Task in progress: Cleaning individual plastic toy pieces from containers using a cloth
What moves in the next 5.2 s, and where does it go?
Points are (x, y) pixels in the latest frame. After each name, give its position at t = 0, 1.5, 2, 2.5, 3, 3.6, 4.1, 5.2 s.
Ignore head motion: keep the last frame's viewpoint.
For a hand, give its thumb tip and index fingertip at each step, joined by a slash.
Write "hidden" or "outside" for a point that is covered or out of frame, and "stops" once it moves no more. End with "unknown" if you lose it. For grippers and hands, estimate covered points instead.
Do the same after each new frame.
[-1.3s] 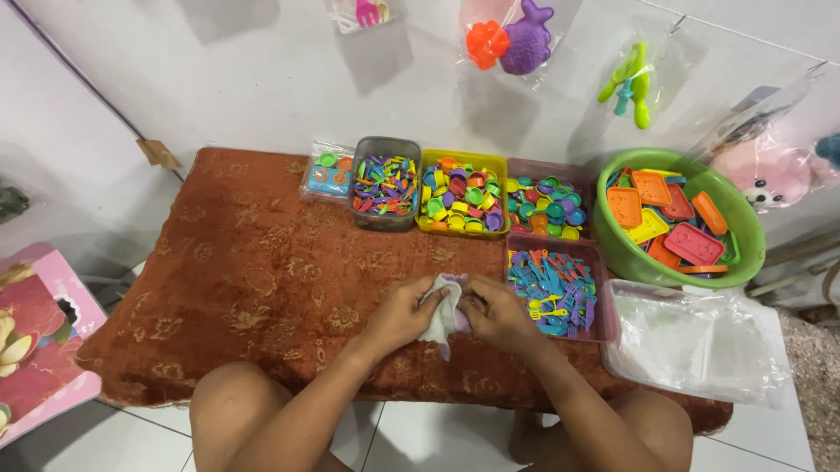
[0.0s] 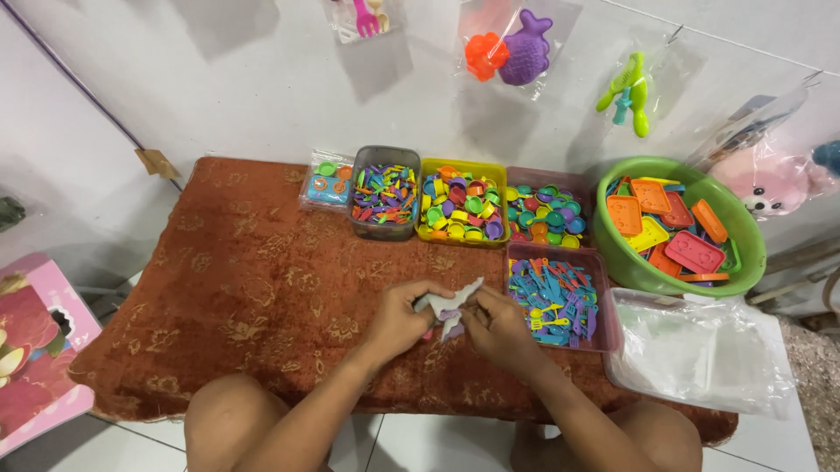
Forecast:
purple and white cloth: (449, 307) (449, 313) (446, 305) (427, 290) (406, 272) (390, 315) (401, 321) (437, 341)
yellow toy pan: hidden hidden (465, 282) (456, 309) (454, 306) stops
green toy pot: hidden hidden hidden hidden hidden (472, 204) (427, 280) hidden
left hand: (432, 312)/(452, 297) (440, 304)/(456, 289) (434, 298)/(447, 278) (409, 282)/(416, 268) (396, 289)/(408, 276) (396, 310)/(405, 299) (413, 316)/(419, 306) (440, 329)/(441, 320)
right hand: (460, 312)/(464, 317) (467, 314)/(465, 311) (473, 299)/(472, 298) (465, 299)/(464, 296) (400, 304)/(402, 302) (470, 213)/(476, 208) (433, 296)/(428, 274) (451, 315)/(448, 335)

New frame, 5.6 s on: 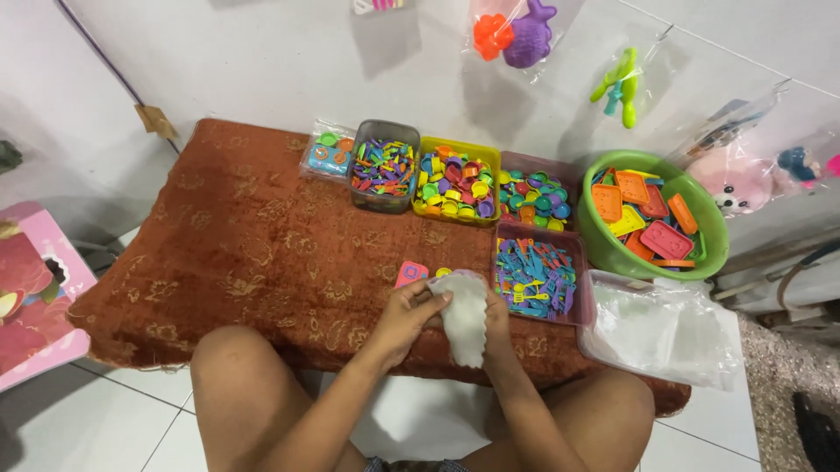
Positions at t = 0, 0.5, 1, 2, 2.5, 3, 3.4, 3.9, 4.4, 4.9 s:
purple and white cloth: (463, 312) (482, 255) (482, 240) (477, 224) (483, 216) (504, 234) (494, 223) (485, 223) stops
left hand: (455, 298)/(452, 285) (463, 234)/(460, 220) (463, 224)/(459, 215) (467, 196)/(462, 195) (478, 196)/(470, 194) (501, 216)/(482, 198) (485, 204)/(477, 194) (480, 205)/(479, 201) stops
right hand: (457, 295)/(455, 289) (467, 255)/(470, 241) (481, 225)/(474, 226) (457, 233)/(468, 212) (470, 226)/(481, 210) (499, 218)/(493, 211) (484, 229)/(488, 213) (481, 228)/(481, 223) (465, 250)/(480, 214) (469, 251)/(482, 213)

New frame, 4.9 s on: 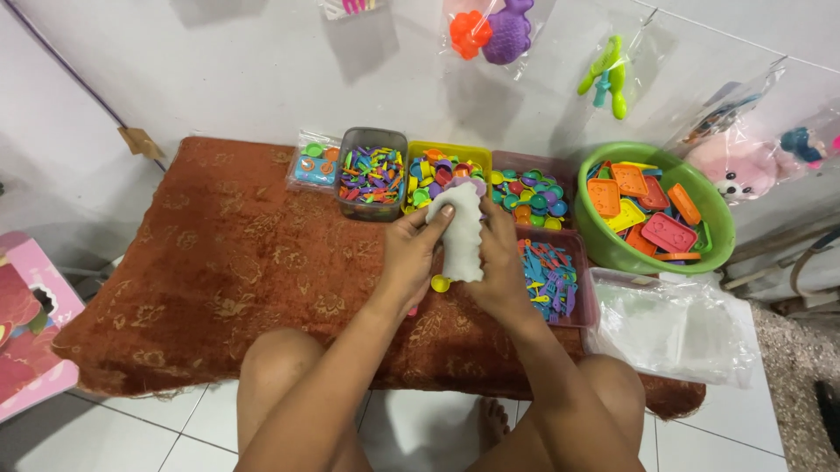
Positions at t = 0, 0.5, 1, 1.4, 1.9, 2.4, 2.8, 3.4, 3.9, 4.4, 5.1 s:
purple and white cloth: (459, 229) (460, 226) (482, 233) (478, 226) (475, 227) (484, 225) (477, 234) (458, 246) (440, 270) (433, 268) (466, 259)
green toy pot: hidden hidden hidden hidden hidden hidden (471, 225) (456, 219) (441, 225) (446, 222) (467, 222)
left hand: (456, 208)/(454, 205) (446, 211)/(448, 215) (483, 229)/(467, 210) (467, 217)/(463, 219) (459, 213)/(459, 219) (479, 227)/(468, 222) (455, 236)/(466, 244) (459, 228)/(455, 209) (439, 212)/(445, 217) (438, 208)/(443, 213) (471, 238)/(470, 206)
right hand: (448, 256)/(458, 216) (470, 252)/(464, 238) (478, 235)/(478, 226) (481, 231)/(478, 221) (487, 228)/(478, 216) (487, 235)/(484, 222) (485, 219)/(477, 234) (455, 235)/(456, 234) (431, 258)/(446, 234) (444, 248)/(445, 233) (478, 240)/(474, 221)

